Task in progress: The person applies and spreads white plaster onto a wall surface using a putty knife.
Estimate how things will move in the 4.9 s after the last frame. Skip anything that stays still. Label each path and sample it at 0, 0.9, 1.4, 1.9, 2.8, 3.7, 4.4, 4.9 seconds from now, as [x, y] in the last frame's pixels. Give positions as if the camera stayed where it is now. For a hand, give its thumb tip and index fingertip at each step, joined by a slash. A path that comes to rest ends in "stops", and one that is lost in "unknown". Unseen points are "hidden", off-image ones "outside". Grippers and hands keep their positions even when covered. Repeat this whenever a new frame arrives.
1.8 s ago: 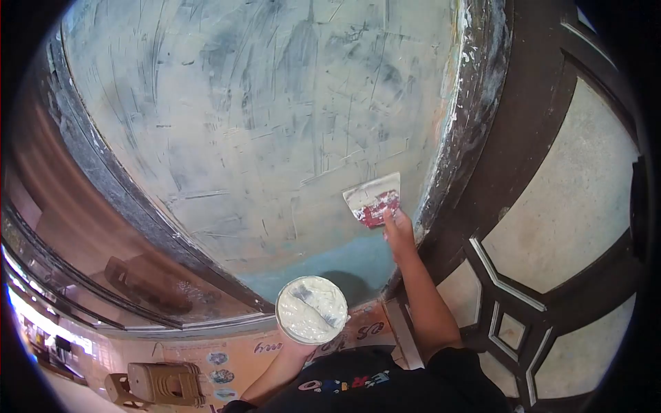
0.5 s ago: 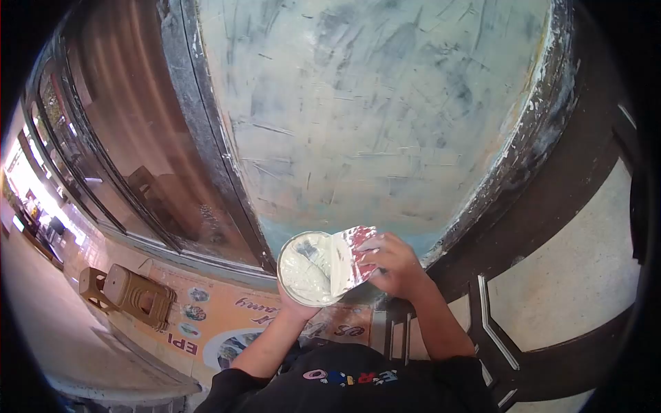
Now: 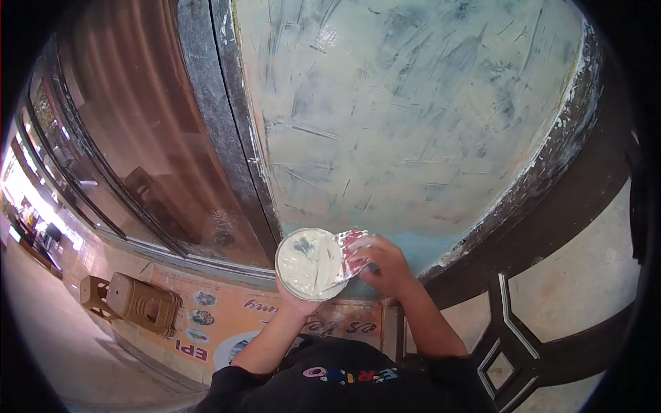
round tub of white plaster: [311, 265] [302, 266] [302, 274] [317, 281] [336, 282] [294, 282] [287, 279] [294, 286]
red putty knife: [351, 254] [393, 229] [405, 231] [381, 259] [377, 258] [354, 238] [361, 256] [342, 261]
left hand: [281, 254]/[311, 236] [278, 247]/[308, 240] [280, 256]/[310, 249] [292, 262]/[325, 257] [311, 268]/[340, 254] [270, 268]/[295, 259] [269, 261]/[296, 258] [270, 270]/[299, 262]
right hand: [361, 267]/[354, 259] [403, 234]/[398, 228] [412, 240]/[404, 236] [389, 266]/[383, 267] [395, 256]/[394, 232] [361, 243]/[357, 243] [367, 266]/[361, 265] [360, 258]/[359, 240]

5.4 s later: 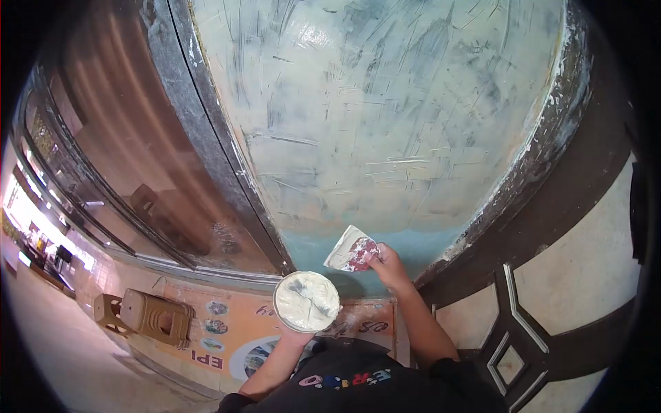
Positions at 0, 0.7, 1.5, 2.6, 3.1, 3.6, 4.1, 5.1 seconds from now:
round tub of white plaster: [307, 301] [304, 324] [269, 308] [265, 274] [259, 285] [265, 289] [264, 284] [262, 282]
red putty knife: [353, 252] [345, 221] [335, 236] [290, 261] [285, 265] [285, 276] [290, 273] [293, 258]
left hand: [278, 293]/[303, 278] [277, 320]/[297, 303] [242, 297]/[266, 284] [231, 267]/[260, 247] [231, 278]/[255, 260] [241, 278]/[266, 263] [240, 275]/[261, 260] [239, 273]/[263, 259]
right hand: [366, 257]/[364, 250] [350, 228]/[350, 226] [339, 245]/[343, 242] [304, 260]/[303, 260] [305, 267]/[300, 272] [308, 281]/[306, 265] [305, 280]/[306, 254] [307, 265]/[310, 260]

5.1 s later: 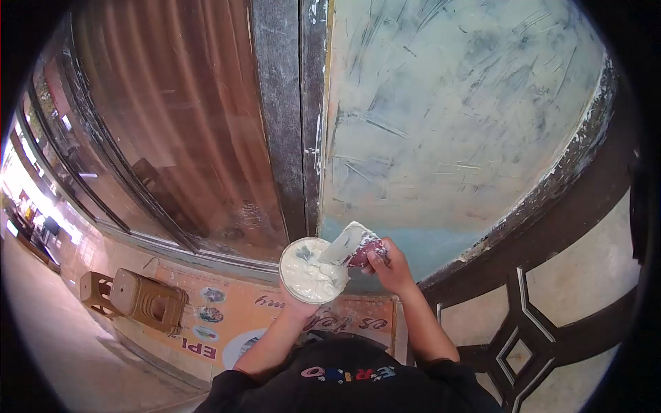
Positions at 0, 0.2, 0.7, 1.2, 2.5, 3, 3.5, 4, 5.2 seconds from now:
round tub of white plaster: [314, 271] [307, 272] [288, 282] [294, 282] [308, 286] [329, 280] [336, 278] [346, 289] [347, 293]
red putty knife: [352, 247] [354, 238] [347, 232] [358, 241] [365, 244] [382, 249] [379, 253] [384, 249] [378, 241]
left hand: [288, 260]/[316, 246] [279, 263]/[307, 249] [263, 271]/[288, 259] [267, 271]/[295, 259] [280, 274]/[311, 263] [299, 271]/[329, 254] [306, 270]/[336, 251] [317, 277]/[350, 261] [325, 278]/[354, 268]
right hand: [368, 254]/[368, 249] [364, 246]/[362, 243] [352, 236]/[349, 235] [364, 246]/[359, 245] [378, 253]/[380, 257] [396, 257]/[397, 247] [390, 268]/[382, 261] [394, 264]/[385, 256] [392, 223]/[383, 226]

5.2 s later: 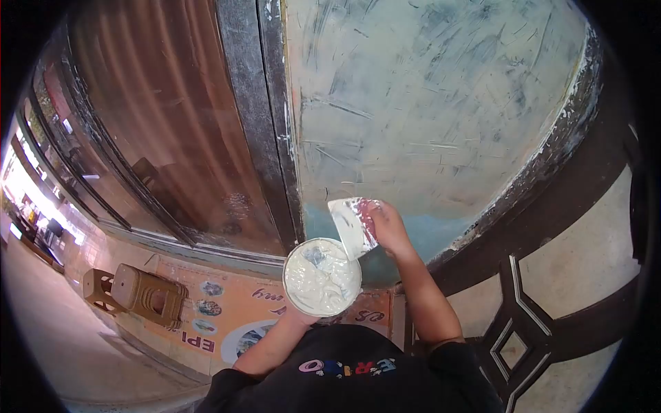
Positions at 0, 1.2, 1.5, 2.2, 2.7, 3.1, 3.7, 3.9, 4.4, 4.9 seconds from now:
round tub of white plaster: [322, 277] [319, 265] [325, 274] [322, 269] [328, 261] [339, 258] [323, 235] [319, 233] [304, 255] [298, 259]
red putty knife: [354, 225] [353, 248] [344, 248] [334, 243] [342, 244] [357, 239] [345, 196] [327, 167] [319, 163] [319, 176]
left hand: [300, 261]/[330, 252] [278, 253]/[318, 236] [289, 256]/[326, 243] [290, 254]/[321, 241] [298, 246]/[328, 232] [311, 242]/[339, 226] [292, 223]/[322, 206] [286, 222]/[316, 205] [274, 243]/[303, 230] [272, 247]/[299, 234]
right hand: [367, 206]/[359, 210] [372, 232]/[369, 228] [357, 244]/[354, 239] [344, 242]/[341, 232] [364, 256]/[348, 247] [387, 237]/[383, 238] [369, 200]/[368, 186] [347, 170]/[346, 160] [337, 159]/[336, 155] [341, 166]/[341, 162]

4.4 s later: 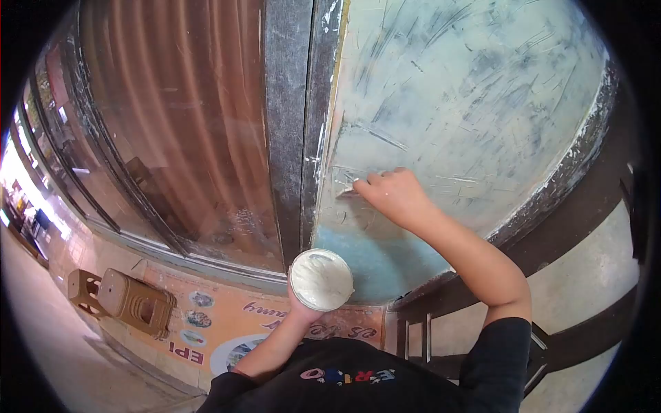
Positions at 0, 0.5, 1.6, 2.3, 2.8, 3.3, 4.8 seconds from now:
round tub of white plaster: [321, 280] [315, 283] [368, 283] [417, 277] [412, 266] [424, 239] [416, 263]
red putty knife: [351, 191] [348, 203] [434, 218] [434, 268] [435, 270] [491, 150] [564, 107]
left hand: [290, 266]/[321, 254] [288, 270]/[316, 259] [340, 266]/[372, 253] [394, 264]/[416, 247] [385, 260]/[412, 241] [397, 223]/[427, 207] [391, 247]/[420, 233]
right hand: [370, 189]/[370, 184] [370, 195]/[371, 191] [454, 208]/[457, 195] [440, 266]/[436, 252] [449, 267]/[449, 268] [503, 155]/[508, 143] [579, 109]/[580, 98]

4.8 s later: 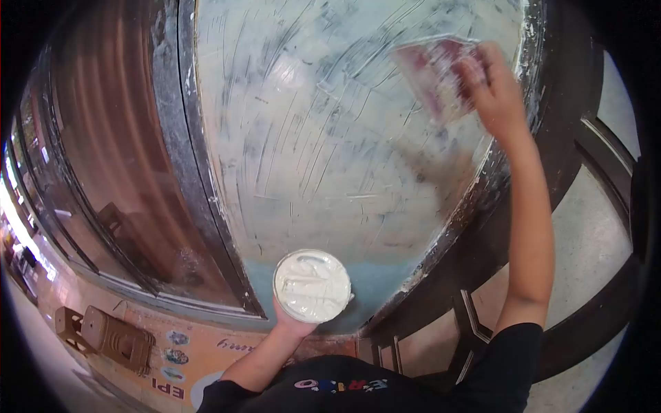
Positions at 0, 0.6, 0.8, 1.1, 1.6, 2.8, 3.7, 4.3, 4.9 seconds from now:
round tub of white plaster: [312, 286] [321, 284] [312, 277] [313, 266] [314, 265] hidden [341, 290] [338, 294] [311, 272]
red putty knife: [442, 76] [319, 273] [310, 277] [328, 268] [384, 90] [466, 59] [344, 273] [340, 281] [340, 275]
left hand: [282, 272]/[313, 256] [286, 272]/[317, 253] [278, 268]/[308, 249] [276, 258]/[307, 238] [277, 252]/[312, 233] unknown
right hand: [460, 68]/[467, 56] [331, 271]/[328, 255] [338, 276]/[335, 271] [351, 266]/[353, 264] [398, 94]/[408, 77] [476, 59]/[484, 43] [355, 265]/[360, 245] [348, 280]/[350, 261] [358, 281]/[359, 289]

